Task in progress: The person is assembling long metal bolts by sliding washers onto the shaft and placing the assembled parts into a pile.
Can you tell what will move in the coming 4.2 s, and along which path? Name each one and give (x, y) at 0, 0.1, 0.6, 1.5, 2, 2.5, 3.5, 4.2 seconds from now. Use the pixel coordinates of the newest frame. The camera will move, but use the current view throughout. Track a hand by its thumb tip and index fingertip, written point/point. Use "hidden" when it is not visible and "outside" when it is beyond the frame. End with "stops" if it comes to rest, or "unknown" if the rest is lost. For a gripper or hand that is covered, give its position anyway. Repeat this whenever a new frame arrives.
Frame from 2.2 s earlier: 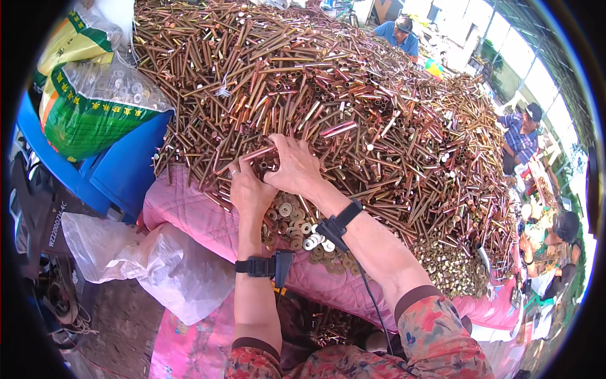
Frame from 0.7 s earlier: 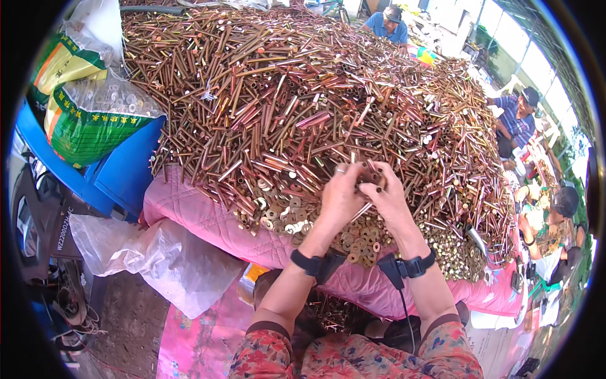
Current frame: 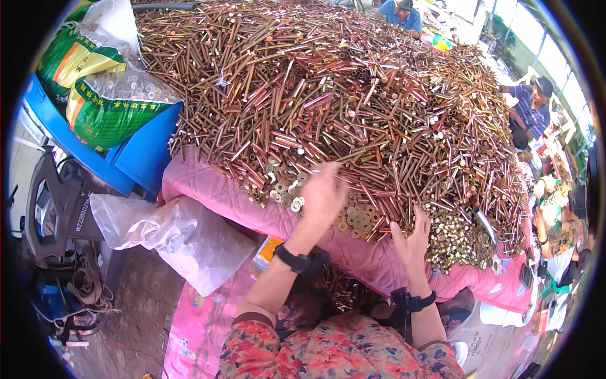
left hand: (342, 179)/(337, 164) (289, 166)/(277, 158) (262, 166)/(251, 158) (276, 151)/(278, 144) (349, 172)/(355, 155) (296, 160)/(307, 153) (331, 285)/(333, 284) (316, 278)/(310, 275)
right hand: (394, 225)/(417, 206) (402, 233)/(420, 216) (401, 242)/(411, 229) (396, 244)/(404, 231) stops

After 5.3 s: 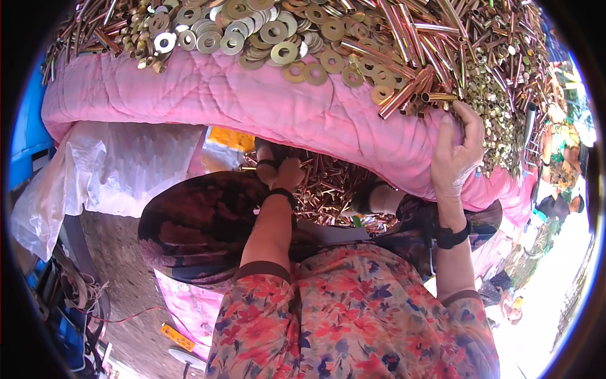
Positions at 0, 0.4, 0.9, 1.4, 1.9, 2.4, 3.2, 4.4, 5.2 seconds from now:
bunch of copper-colored metal sleeves: (417, 52) (417, 52) (417, 52) (417, 52) (430, 53) (449, 76) (459, 67) stops
single copper-colored metal sleeve: hidden hidden hidden hidden (348, 179) (413, 46) hidden hidden hidden
small copper-colored metal piece: hidden hidden hidden hidden hidden hidden hidden outside (463, 15)
left hand: (301, 169)/(298, 165) (308, 163)/(306, 154) (312, 158)/(311, 147) (315, 171)/(313, 156) (370, 213)/(358, 209) (437, 60)/(430, 43) outside outside (465, 30)/(455, 22)
right hand: (449, 119)/(457, 105) (451, 125)/(457, 110) (449, 126)/(456, 110) (443, 125)/(458, 109) (404, 91)/(414, 78) (449, 81)/(462, 74) stops

